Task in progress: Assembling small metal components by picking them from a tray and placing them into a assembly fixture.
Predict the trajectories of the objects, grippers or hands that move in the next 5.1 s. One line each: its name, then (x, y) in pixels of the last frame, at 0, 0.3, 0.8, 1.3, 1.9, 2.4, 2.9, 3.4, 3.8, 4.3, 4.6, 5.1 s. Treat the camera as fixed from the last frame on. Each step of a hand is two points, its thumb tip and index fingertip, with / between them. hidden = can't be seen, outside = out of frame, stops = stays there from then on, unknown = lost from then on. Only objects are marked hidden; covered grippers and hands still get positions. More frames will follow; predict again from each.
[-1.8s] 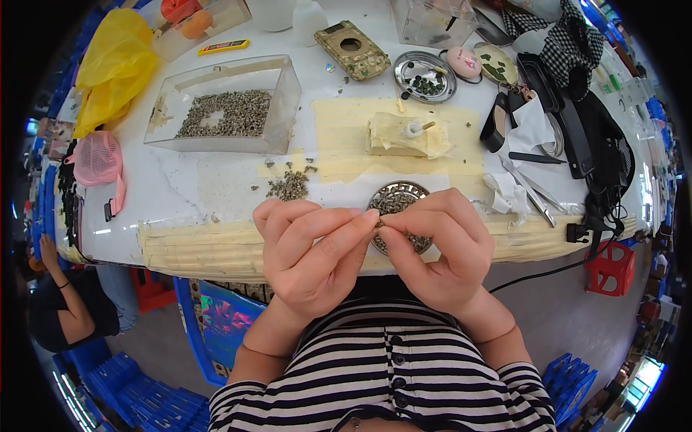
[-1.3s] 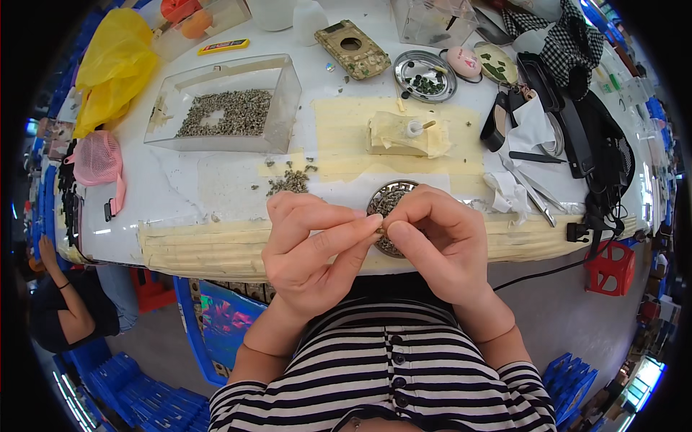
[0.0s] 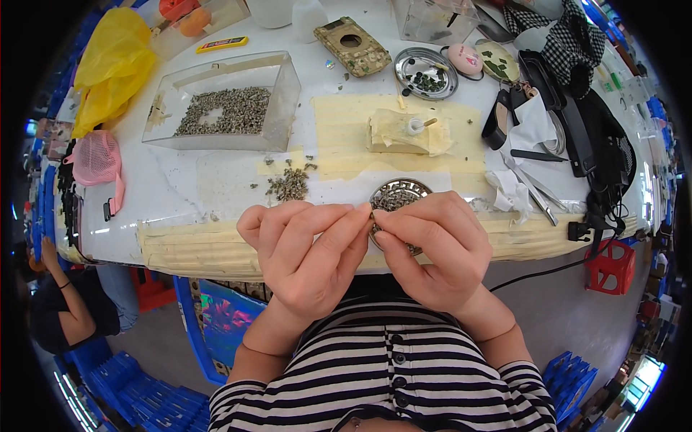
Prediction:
small metal component: (372, 216) (381, 219) (385, 222) (373, 210) (311, 159) hidden hidden hidden hidden hidden hidden hidden
left hand: (353, 225)/(362, 209) (364, 232)/(369, 212) (379, 234)/(378, 213) (363, 221)/(364, 201) (303, 170)/(303, 152) (315, 192)/(322, 177) (317, 193)/(319, 179) (325, 192)/(319, 188) (356, 211)/(343, 205) (388, 247)/(378, 221) (382, 240)/(378, 220) (375, 235)/(373, 217)
right hand: (380, 232)/(387, 218) (386, 222)/(393, 214) (386, 216)/(396, 211) (392, 218)/(392, 204) (436, 200)/(439, 184) (435, 200)/(437, 185) (424, 202)/(427, 189) unknown

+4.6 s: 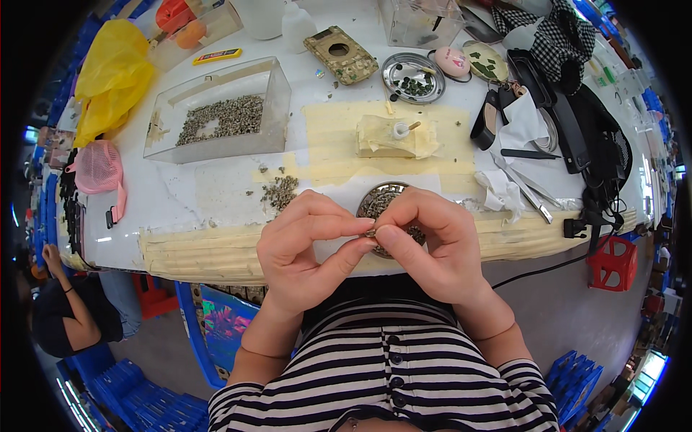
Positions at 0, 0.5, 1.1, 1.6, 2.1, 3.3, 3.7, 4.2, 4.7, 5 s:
small metal component: (371, 232) (371, 229) (363, 227) (370, 218) (384, 226) (361, 206) stops
thin wooden-handled glue applicator: (413, 126) (413, 126) (413, 126) (413, 126) (413, 126) (430, 152) (404, 186) (400, 185) (403, 184) (442, 130)
left hand: (371, 243)/(365, 223) (365, 238)/(361, 221) (364, 233)/(348, 222) (370, 227)/(360, 215) (380, 240)/(376, 221) (354, 215)/(348, 201) stops
right hand: (378, 234)/(377, 231) (377, 230)/(379, 225) (381, 236)/(367, 212) (389, 223)/(387, 206) (384, 227)/(395, 226) (432, 156)/(447, 149) (403, 183)/(413, 182) (400, 181)/(412, 182) (403, 178)/(413, 180) (446, 128)/(457, 132)

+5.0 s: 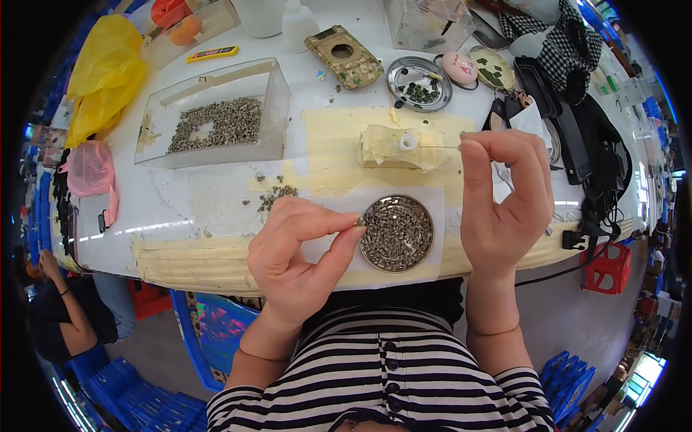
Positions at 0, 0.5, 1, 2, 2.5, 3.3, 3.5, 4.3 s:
small metal component: (360, 221) (376, 242) (367, 224) (373, 232) stops
thin wooden-handled glue applicator: (455, 148) (419, 132) stops
left hand: (354, 231)/(348, 221) (370, 249)/(366, 234) (363, 233)/(358, 223) (365, 241)/(363, 228) stops
right hand: (457, 144)/(468, 148) (384, 234)/(379, 223) (385, 228)/(388, 217) (374, 248)/(374, 224) (376, 249)/(382, 236) (379, 246)/(387, 236) (376, 246)/(386, 230) (380, 242)/(386, 228)

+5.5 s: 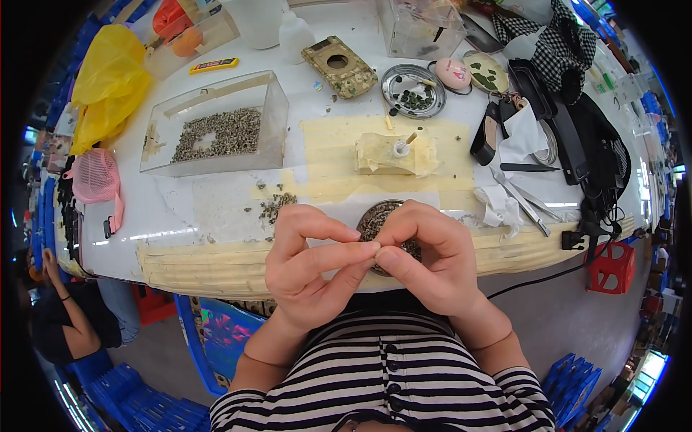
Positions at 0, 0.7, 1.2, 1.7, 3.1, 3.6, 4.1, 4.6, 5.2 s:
small metal component: (377, 256) (369, 238) (376, 246) (376, 237) hidden (397, 238) (382, 234) stops
left hand: (372, 256)/(374, 248) (363, 244)/(360, 235) (371, 250)/(370, 242) (367, 245)/(367, 232) (380, 259)/(383, 252) (377, 247)/(382, 238) (369, 242)/(370, 233) stops
right hand: (375, 257)/(379, 250) (377, 253)/(378, 234) (378, 250)/(381, 236) (382, 253)/(385, 232) (398, 250)/(398, 240) (394, 238)/(402, 234) (391, 250)/(389, 230) (384, 250)/(392, 236) (383, 254)/(379, 232)

